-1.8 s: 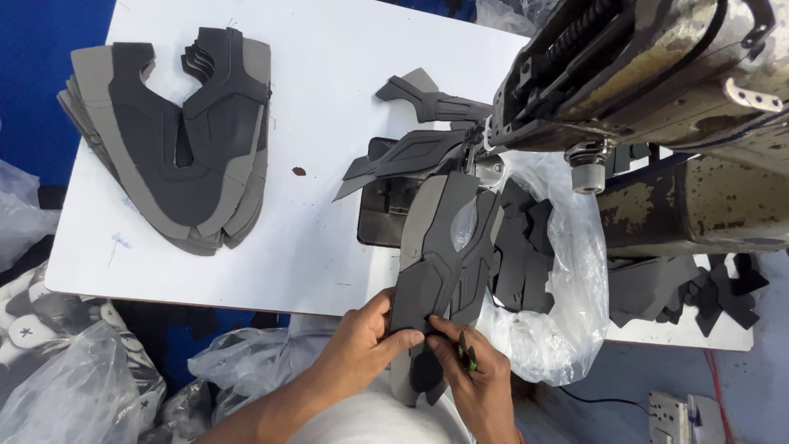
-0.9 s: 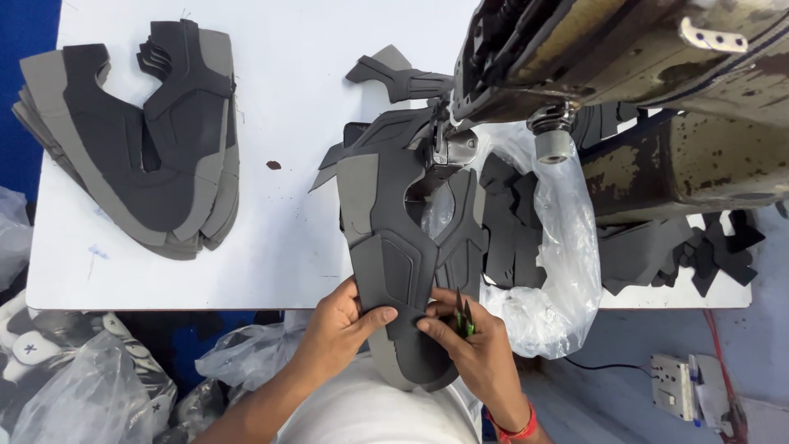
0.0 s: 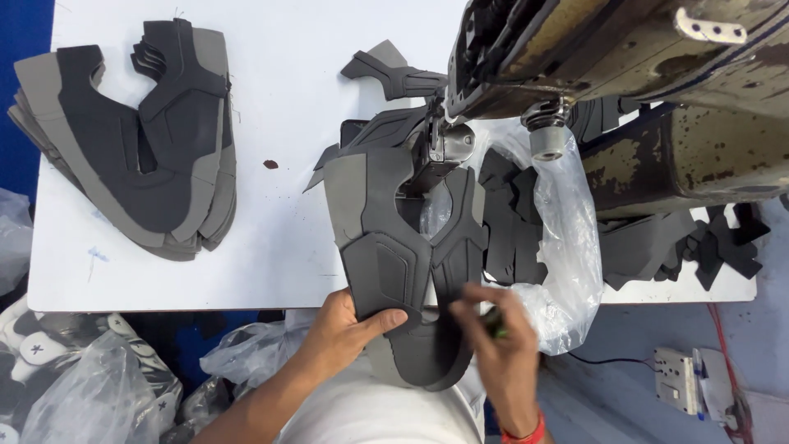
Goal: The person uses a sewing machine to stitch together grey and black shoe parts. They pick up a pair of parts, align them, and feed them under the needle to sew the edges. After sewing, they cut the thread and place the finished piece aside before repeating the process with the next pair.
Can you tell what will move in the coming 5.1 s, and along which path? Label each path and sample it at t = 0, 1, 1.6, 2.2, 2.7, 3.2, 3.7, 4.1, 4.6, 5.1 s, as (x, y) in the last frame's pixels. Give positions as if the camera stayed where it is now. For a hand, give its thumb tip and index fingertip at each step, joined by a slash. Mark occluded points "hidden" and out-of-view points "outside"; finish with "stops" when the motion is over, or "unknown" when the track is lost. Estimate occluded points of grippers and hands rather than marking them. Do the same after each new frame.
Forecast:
grey and black shoe upper: (407, 269) (430, 282) (431, 282) (419, 278) (430, 278) (442, 274) (445, 253) (449, 234) (451, 199) (450, 189)
green-handled thread snips: (493, 321) (519, 324) (528, 318) (482, 324) (493, 328) (499, 326) (508, 319) (513, 293) (521, 241) (520, 210)
left hand: (403, 316)/(401, 307) (403, 307)/(399, 294) (407, 310)/(403, 299) (416, 333)/(416, 315) (399, 304)/(396, 293) (410, 254)/(398, 268) (421, 228)/(411, 244) (427, 200)/(413, 220) (434, 147)/(417, 172) (428, 191)/(413, 169)
right hand: (454, 311)/(465, 292) (479, 316)/(484, 313) (492, 305)/(510, 282) (436, 333)/(445, 309) (447, 335)/(458, 318) (454, 329)/(468, 303) (460, 323)/(474, 291) (466, 296)/(494, 244) (469, 247)/(500, 195) (469, 220)/(493, 176)

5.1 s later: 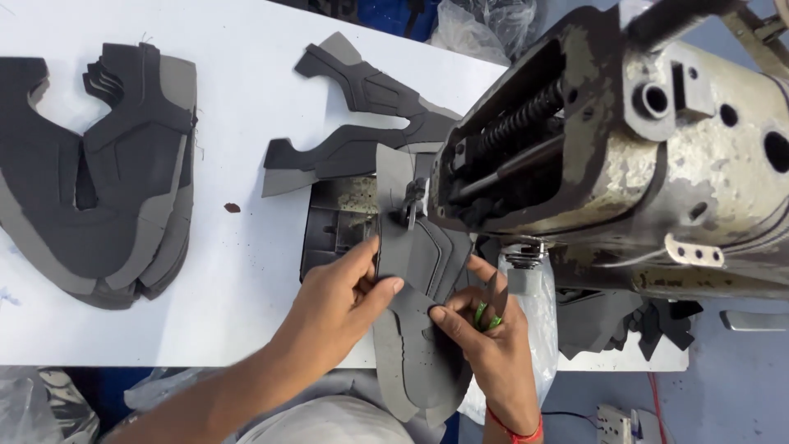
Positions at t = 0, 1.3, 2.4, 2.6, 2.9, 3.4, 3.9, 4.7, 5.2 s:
grey and black shoe upper: (422, 277) (383, 255) (377, 245) (384, 234) (388, 222) (398, 228) (394, 202) (401, 199) (391, 199)
green-handled thread snips: (491, 306) (461, 272) (485, 265) (468, 308) (412, 326) (508, 323) (500, 275) (479, 320) (433, 334)
left hand: (398, 287)/(385, 252) (404, 203)/(426, 185) (391, 236)/(426, 187) (395, 218)/(425, 174) (398, 204)/(418, 160) (394, 216)/(403, 186) (394, 231)/(382, 182) (405, 231)/(383, 186) (311, 162)/(271, 107)
right hand: (438, 310)/(468, 262) (413, 259)/(422, 271) (448, 241)/(452, 238) (434, 290)/(429, 288) (425, 292)/(403, 288) (472, 298)/(471, 322) (468, 266)/(478, 275) (452, 308)/(445, 310) (429, 335)/(402, 332)

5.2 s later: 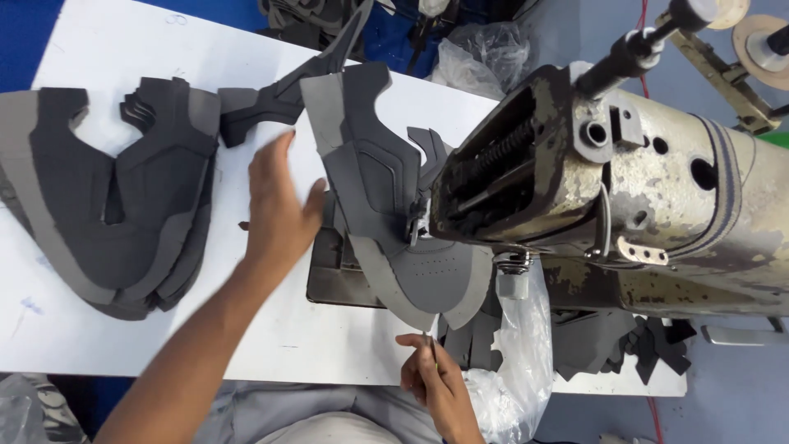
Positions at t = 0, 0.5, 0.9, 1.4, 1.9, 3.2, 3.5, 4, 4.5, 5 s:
grey and black shoe upper: (397, 207) (397, 207) (397, 207) (397, 207) (397, 207) (358, 192) (355, 181) (364, 211) stops
grey and black shoe upper: (293, 89) (304, 91) (197, 123) (133, 263) (279, 118) hidden hidden hidden hidden hidden
black shoe overlay panel: hidden hidden hidden hidden hidden hidden hidden hidden (505, 318) (502, 335)
green-handled thread snips: (429, 345) (391, 356) (404, 355) (300, 275) (345, 368) (492, 273) (534, 345) (455, 298) (547, 338) (558, 361)
left hand: (322, 182)/(290, 134) (361, 125)/(333, 75) (164, 146)/(157, 85) (179, 274)/(143, 201) (291, 202)/(253, 177) (393, 215)/(402, 239) (394, 204)/(398, 233) (314, 298)/(315, 309) (88, 202)/(45, 199) (83, 187)/(11, 181)
right hand: (426, 345)/(401, 343) (402, 345)/(372, 358) (382, 359)/(399, 337) (258, 260)/(301, 248) (311, 372)/(326, 323) (485, 267)/(470, 280) (512, 331)/(509, 324) (454, 306)/(461, 273) (531, 313)/(545, 307) (537, 341)/(536, 331)

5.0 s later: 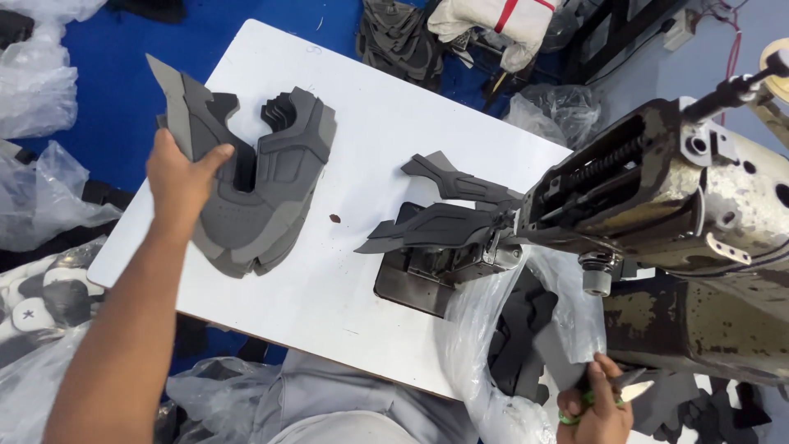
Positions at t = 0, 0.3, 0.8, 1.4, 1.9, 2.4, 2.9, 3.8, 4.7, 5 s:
grey and black shoe upper: (228, 166) (227, 214) (496, 348) (476, 345) (474, 342) (474, 341) (473, 344) (433, 332) stops
black shoe overlay panel: (557, 358) (533, 356) (691, 404) (458, 358) (450, 350) (445, 352) (447, 354) (419, 331) stops
green-handled thread snips: (616, 392) (601, 377) outside (489, 424) (481, 412) (473, 415) (478, 412) (485, 391) stops
left hand: (229, 152)/(179, 139) (208, 238)/(206, 198) (470, 359)/(475, 343) (442, 354)/(435, 371) (441, 362)/(433, 374) (443, 380)/(444, 361) (444, 385)/(442, 374) (419, 367)/(422, 350) (435, 393)/(431, 365) (433, 388)/(432, 373)
right hand: (595, 368)/(594, 359) (586, 354)/(575, 341) (704, 443)/(696, 436) (459, 405)/(461, 383) (450, 397)/(452, 377) (444, 396)/(445, 376) (448, 397)/(446, 376) (446, 390)/(460, 362) (444, 394)/(456, 372) (444, 391)/(457, 371)

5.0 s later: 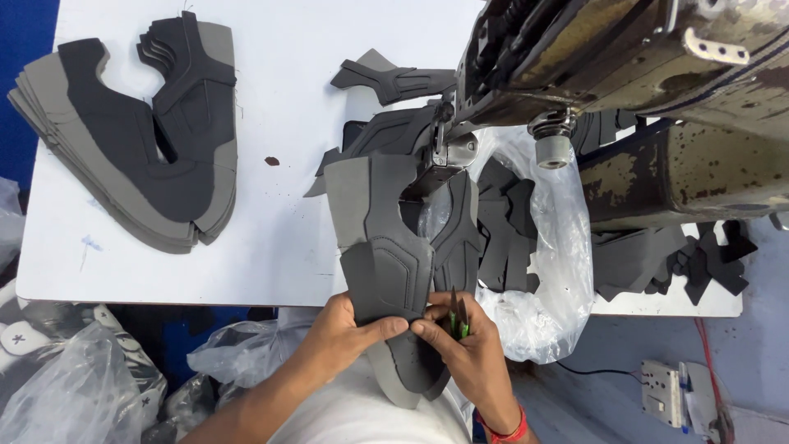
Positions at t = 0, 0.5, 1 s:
grey and black shoe upper: (402, 271) (422, 283) (439, 282)
green-handled thread snips: (457, 317) (523, 311) (541, 329)
right hand: (418, 325)/(429, 301) (484, 313)/(484, 295) (491, 318)/(505, 292)

